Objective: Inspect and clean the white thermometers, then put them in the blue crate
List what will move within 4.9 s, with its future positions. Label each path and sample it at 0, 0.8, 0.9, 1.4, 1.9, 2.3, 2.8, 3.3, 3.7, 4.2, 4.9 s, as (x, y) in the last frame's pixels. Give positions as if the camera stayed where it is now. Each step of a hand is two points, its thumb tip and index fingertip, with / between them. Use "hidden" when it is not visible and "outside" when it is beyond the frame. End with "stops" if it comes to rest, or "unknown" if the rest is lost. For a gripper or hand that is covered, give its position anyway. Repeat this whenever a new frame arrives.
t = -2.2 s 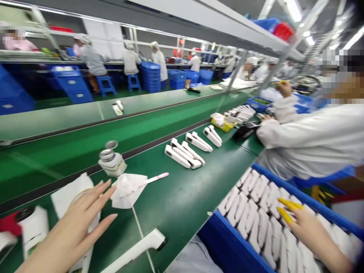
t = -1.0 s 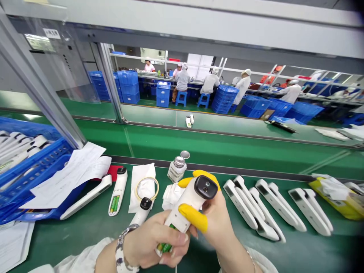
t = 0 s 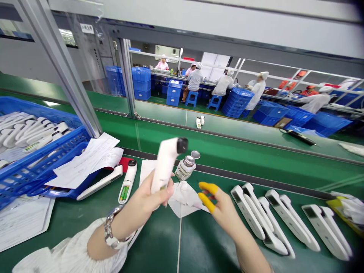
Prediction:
white infrared thermometer: (164, 168) (167, 166) (167, 164) (166, 164) (169, 174) (186, 191) (188, 190) (171, 202) (165, 212) stops
white cleaning cloth: (184, 199) (215, 177) (208, 176) (190, 168) (193, 170) (197, 193) (192, 200) (197, 202) (195, 170) (193, 168) (175, 203)
left hand: (175, 185)/(175, 181) (173, 175)/(173, 178) (173, 172)/(174, 175) (175, 174)/(178, 172) (178, 184)/(183, 173) (193, 211)/(183, 167) (193, 219)/(185, 172) (175, 220)/(171, 184) (168, 229)/(174, 201) (167, 228)/(172, 202) (169, 232)/(173, 200)
right hand: (200, 195)/(198, 185) (220, 165)/(220, 160) (214, 163)/(212, 159) (189, 168)/(188, 160) (200, 168)/(196, 161) (202, 192)/(199, 183) (198, 199)/(190, 191) (204, 179)/(198, 174) (194, 162)/(191, 156) (189, 165)/(188, 159) (175, 204)/(170, 199)

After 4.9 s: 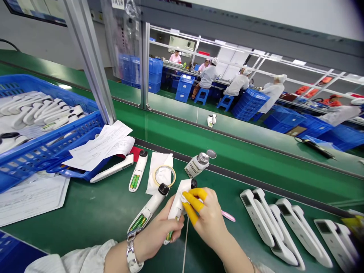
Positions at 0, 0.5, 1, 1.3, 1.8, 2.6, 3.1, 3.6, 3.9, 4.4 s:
white cleaning cloth: (185, 199) (186, 197) (183, 205) (183, 206) (186, 199) (184, 203) (184, 206) (182, 205) (184, 202) (182, 218)
right hand: (188, 200)/(183, 194) (187, 199)/(183, 194) (185, 203)/(181, 200) (184, 203)/(181, 200) (188, 201)/(184, 198) (187, 203)/(182, 199) (186, 204)/(182, 199) stops

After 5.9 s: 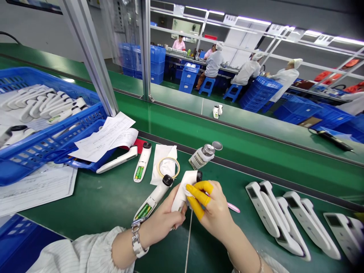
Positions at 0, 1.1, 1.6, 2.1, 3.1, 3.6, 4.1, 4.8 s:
white cleaning cloth: (189, 193) (186, 204) (191, 201) (187, 206) (185, 208) (215, 213) (189, 192) (202, 208)
right hand: (193, 197)/(185, 190) (191, 199)/(185, 195) (193, 199)/(186, 192) (190, 202)/(184, 197) (188, 204)/(178, 201) (217, 192)/(215, 189) (190, 197)/(188, 185) (210, 203)/(200, 197)

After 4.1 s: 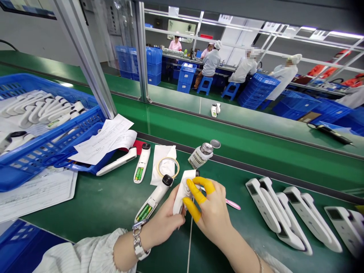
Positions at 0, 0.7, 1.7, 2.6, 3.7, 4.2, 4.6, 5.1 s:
white cleaning cloth: (188, 190) (207, 206) (197, 205) (219, 191) (207, 212) (202, 208) (210, 203) (231, 191)
left hand: (183, 221)/(186, 184) (182, 218)/(188, 187) (182, 218)/(184, 182) (182, 217)/(187, 182) (184, 219)/(189, 186) (186, 217)/(189, 186) (183, 218)/(188, 186) (188, 197)/(190, 196)
right hand: (190, 196)/(187, 184) (209, 201)/(199, 195) (192, 192)/(186, 190) (213, 179)/(209, 176) (207, 195)/(201, 194) (194, 191)/(191, 190) (208, 182)/(204, 180) (233, 178)/(229, 175)

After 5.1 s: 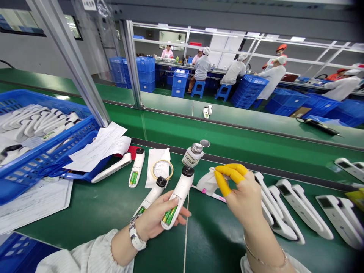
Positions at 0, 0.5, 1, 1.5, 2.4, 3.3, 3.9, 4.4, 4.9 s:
white infrared thermometer: (178, 197) (178, 198) (176, 200) (175, 194) (171, 198) (165, 190) (143, 172) (160, 182) (161, 185)
white infrared thermometer: (148, 201) (148, 201) (148, 201) (148, 201) (148, 201) (148, 201) (160, 188) (176, 196) (177, 193)
white cleaning cloth: (209, 183) (202, 185) (186, 205) (187, 199) (188, 204) stops
left hand: (179, 196)/(183, 195) (176, 196)/(186, 197) (185, 209)/(186, 197) (180, 204)/(183, 185) (167, 209)/(185, 199) (170, 202)/(173, 185) (156, 177)/(150, 166) (170, 193)/(168, 176) (173, 199)/(169, 176)
right hand: (219, 173)/(216, 171) (213, 177)/(210, 175) (186, 195)/(181, 196) (196, 193)/(189, 192) (198, 190)/(193, 186) (185, 191)/(185, 186) (165, 182)/(168, 171) (180, 177)/(188, 165) (180, 174)/(189, 158)

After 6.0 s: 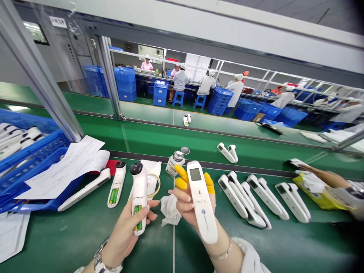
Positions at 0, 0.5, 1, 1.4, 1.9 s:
white infrared thermometer: (201, 202) (171, 211) (160, 214) (157, 213) (151, 204)
left hand: (151, 203)/(149, 196) (160, 212)/(154, 196) (160, 213)/(153, 187) (157, 211)/(152, 185) (149, 205)/(151, 186)
right hand: (206, 173)/(189, 187) (179, 184)/(164, 184) (167, 187)/(154, 187) (163, 186)/(151, 186) (162, 224)/(164, 202)

